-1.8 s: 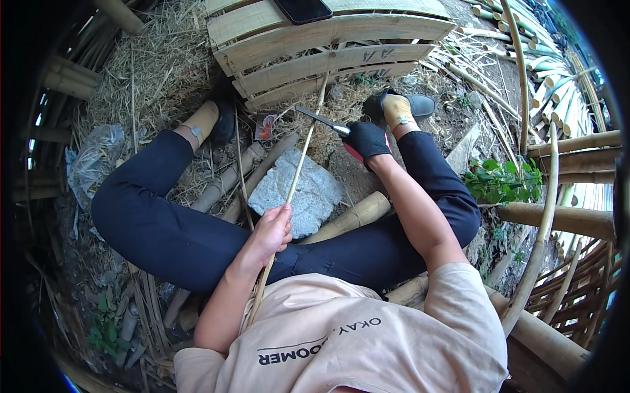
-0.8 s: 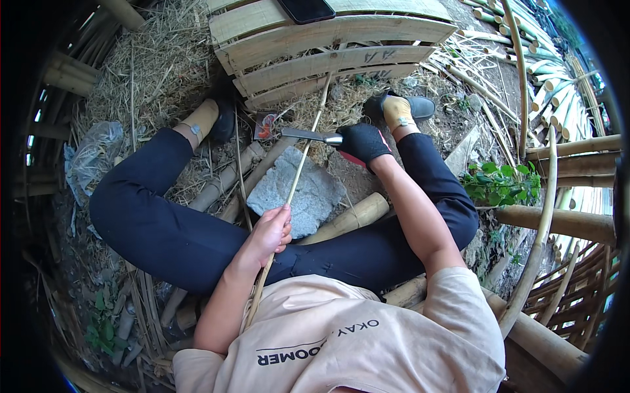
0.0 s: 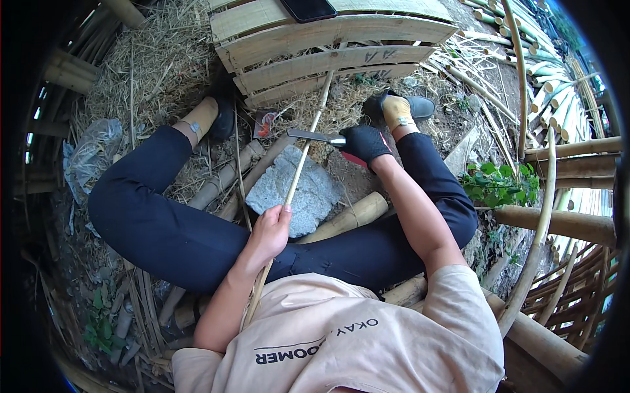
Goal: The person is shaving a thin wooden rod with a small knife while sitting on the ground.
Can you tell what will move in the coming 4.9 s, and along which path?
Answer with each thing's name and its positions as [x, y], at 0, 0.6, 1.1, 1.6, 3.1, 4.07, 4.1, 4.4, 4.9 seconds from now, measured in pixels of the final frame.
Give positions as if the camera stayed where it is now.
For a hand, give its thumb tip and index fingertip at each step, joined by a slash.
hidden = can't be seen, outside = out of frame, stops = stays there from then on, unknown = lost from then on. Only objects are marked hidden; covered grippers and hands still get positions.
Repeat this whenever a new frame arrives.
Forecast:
small knife: [321, 138] [331, 122] [333, 122] [327, 137] [316, 156] [321, 143] [329, 135] [315, 154] [322, 137]
right hand: [344, 144]/[347, 140] [350, 138]/[353, 137] [353, 138]/[356, 137] [348, 149]/[353, 143] [332, 163]/[337, 159] [335, 159]/[339, 155] [341, 153]/[345, 149] [330, 165]/[335, 160] [338, 150]/[343, 147]

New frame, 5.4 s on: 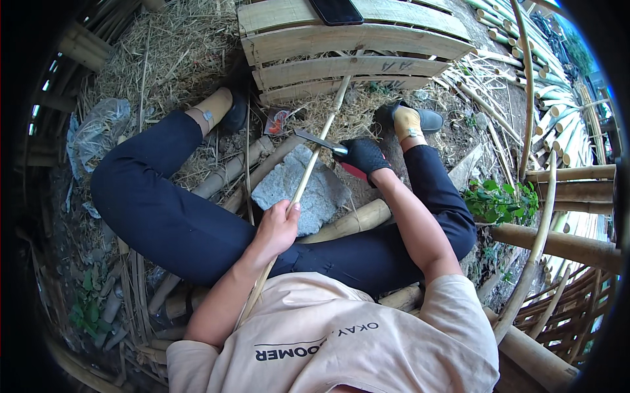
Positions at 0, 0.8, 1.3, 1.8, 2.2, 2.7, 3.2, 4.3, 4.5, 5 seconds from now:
small knife: [326, 143] [312, 170] [344, 130] [322, 158] [326, 144] [346, 129] [322, 152] [320, 152] [348, 126] [322, 148]
right hand: [336, 157]/[341, 153] [323, 183]/[330, 178] [352, 149]/[358, 150] [331, 175]/[337, 172] [341, 157]/[346, 155] [357, 143]/[362, 143] [339, 164]/[344, 159] [345, 155]/[344, 151] [364, 142]/[366, 143] [342, 156]/[342, 152]

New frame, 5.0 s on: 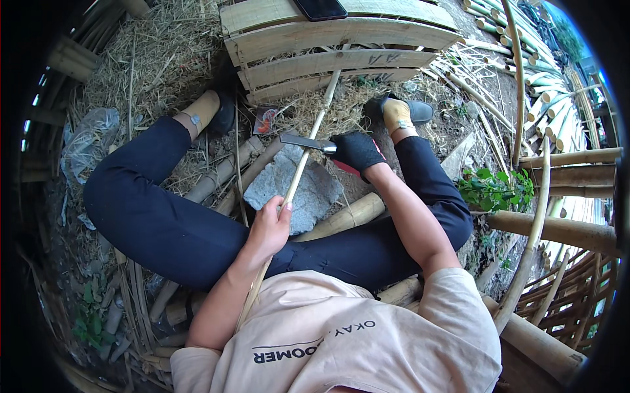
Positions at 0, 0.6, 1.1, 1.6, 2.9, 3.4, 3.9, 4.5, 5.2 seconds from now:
small knife: [313, 144] [326, 133] [336, 122] [331, 125] [337, 117] [341, 119] [342, 110] [337, 113] [335, 111]
right hand: [333, 152]/[334, 147] [338, 150]/[342, 146] [350, 139]/[355, 139] [340, 143]/[346, 141] [347, 132]/[351, 130] [345, 128]/[350, 124] [343, 129]/[351, 130] [336, 131]/[344, 132] [337, 132]/[345, 132]

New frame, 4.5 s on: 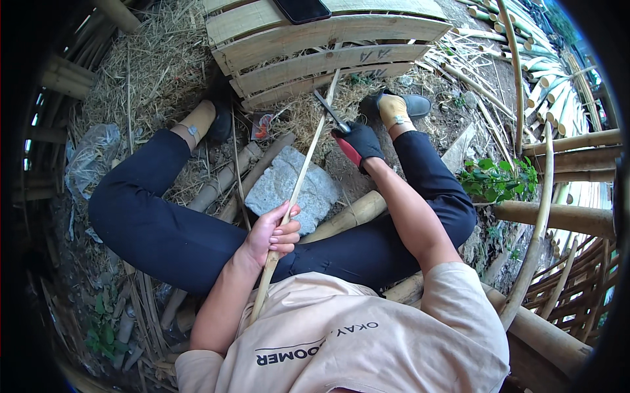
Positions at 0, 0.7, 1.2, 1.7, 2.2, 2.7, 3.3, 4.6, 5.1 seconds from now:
small knife: [333, 113] [331, 111] [333, 114] [323, 124] [342, 113] [331, 119] [339, 115] [327, 121] [330, 119]
left hand: [287, 201]/[292, 214] [290, 201]/[293, 213] [283, 211]/[281, 199] [280, 225]/[278, 189] [282, 223]/[280, 190] [284, 212]/[282, 194] [285, 212]/[284, 200] [285, 207]/[299, 211] [288, 210]/[300, 213]

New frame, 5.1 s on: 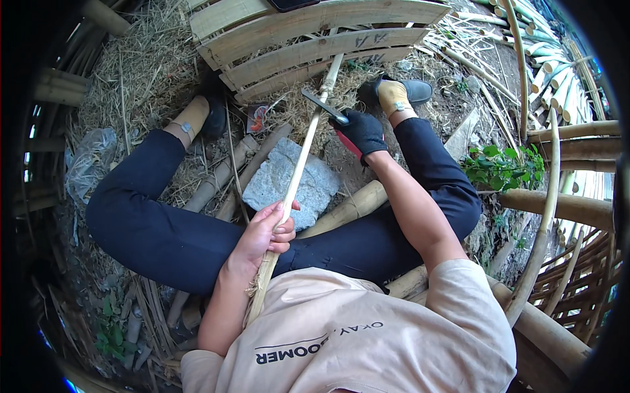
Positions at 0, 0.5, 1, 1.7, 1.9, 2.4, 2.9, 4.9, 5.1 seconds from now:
thin bamboo rod: [293, 185] [296, 184] [296, 184] [292, 187] [291, 188] [288, 190] [286, 190] [283, 193] [279, 190]
small knife: [327, 107] [333, 102] [337, 103] [331, 105] [318, 119] [310, 144] [337, 111] [311, 147] [307, 145]
left hand: [285, 205]/[298, 207] [285, 204]/[297, 206] [287, 205]/[300, 208] [284, 203]/[293, 207] [285, 203]/[290, 210] [290, 194]/[292, 201] [287, 195]/[290, 201] [284, 197]/[282, 200] [280, 195]/[277, 196]
right hand: [335, 122]/[342, 122] [336, 118]/[343, 117] [345, 122]/[353, 122] [344, 128]/[353, 121] [337, 137]/[344, 125] [335, 153]/[339, 149] [356, 127]/[363, 122] [331, 157]/[339, 154] [330, 153]/[336, 149]

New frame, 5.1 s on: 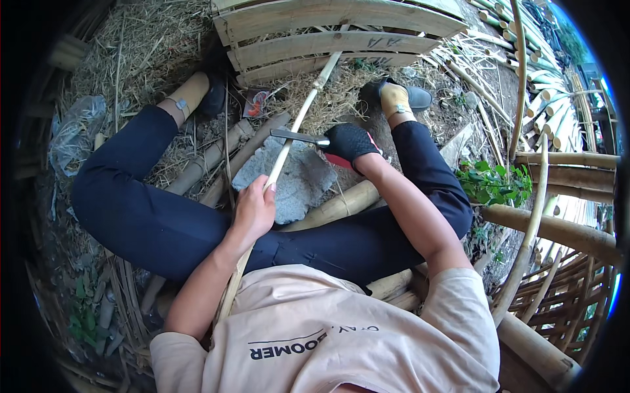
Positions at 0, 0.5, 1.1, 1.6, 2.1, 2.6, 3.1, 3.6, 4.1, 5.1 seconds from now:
small knife: [303, 138] [323, 110] [309, 125] [325, 109] [314, 119] [301, 130] [322, 109] [306, 118] [318, 102] [301, 117]
left hand: [272, 184]/[268, 186] [277, 185]/[279, 196] [276, 189]/[273, 187] [272, 189]/[270, 187] [275, 181]/[264, 183] [271, 186]/[264, 181] [267, 190]/[266, 185] [279, 182]/[268, 180] [275, 180]/[267, 179] [271, 186]/[265, 186]
right hand: [326, 149]/[332, 145] [333, 133]/[343, 127] [336, 142]/[340, 140] [342, 128]/[349, 124] unknown

